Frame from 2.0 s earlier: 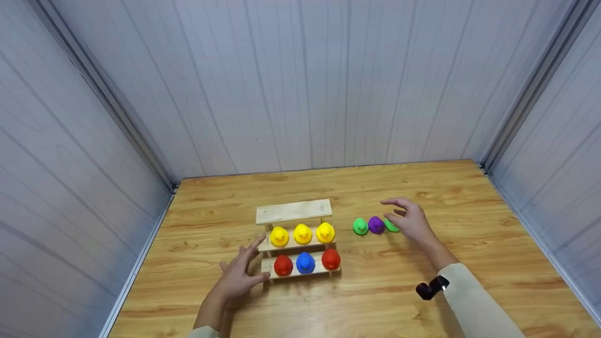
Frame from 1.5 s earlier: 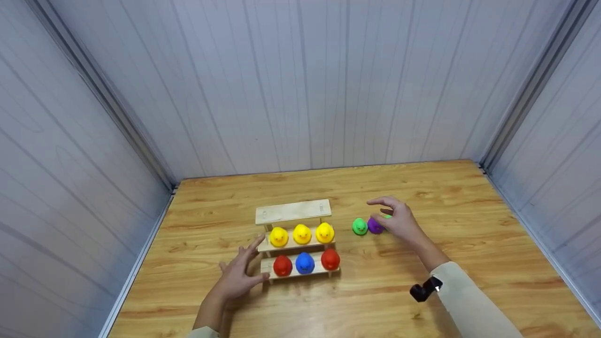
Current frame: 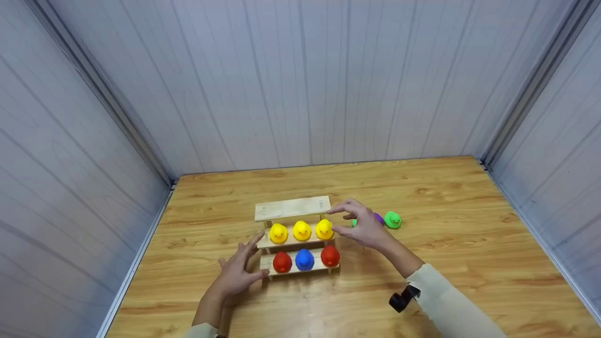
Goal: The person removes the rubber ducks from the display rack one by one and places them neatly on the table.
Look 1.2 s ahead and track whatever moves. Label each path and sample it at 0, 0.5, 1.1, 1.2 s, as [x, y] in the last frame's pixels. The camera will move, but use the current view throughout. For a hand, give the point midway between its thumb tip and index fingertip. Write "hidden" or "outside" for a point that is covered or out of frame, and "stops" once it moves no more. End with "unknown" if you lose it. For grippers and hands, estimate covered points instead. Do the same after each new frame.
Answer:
right hand: [326, 219] [322, 227] [318, 230] [318, 230]

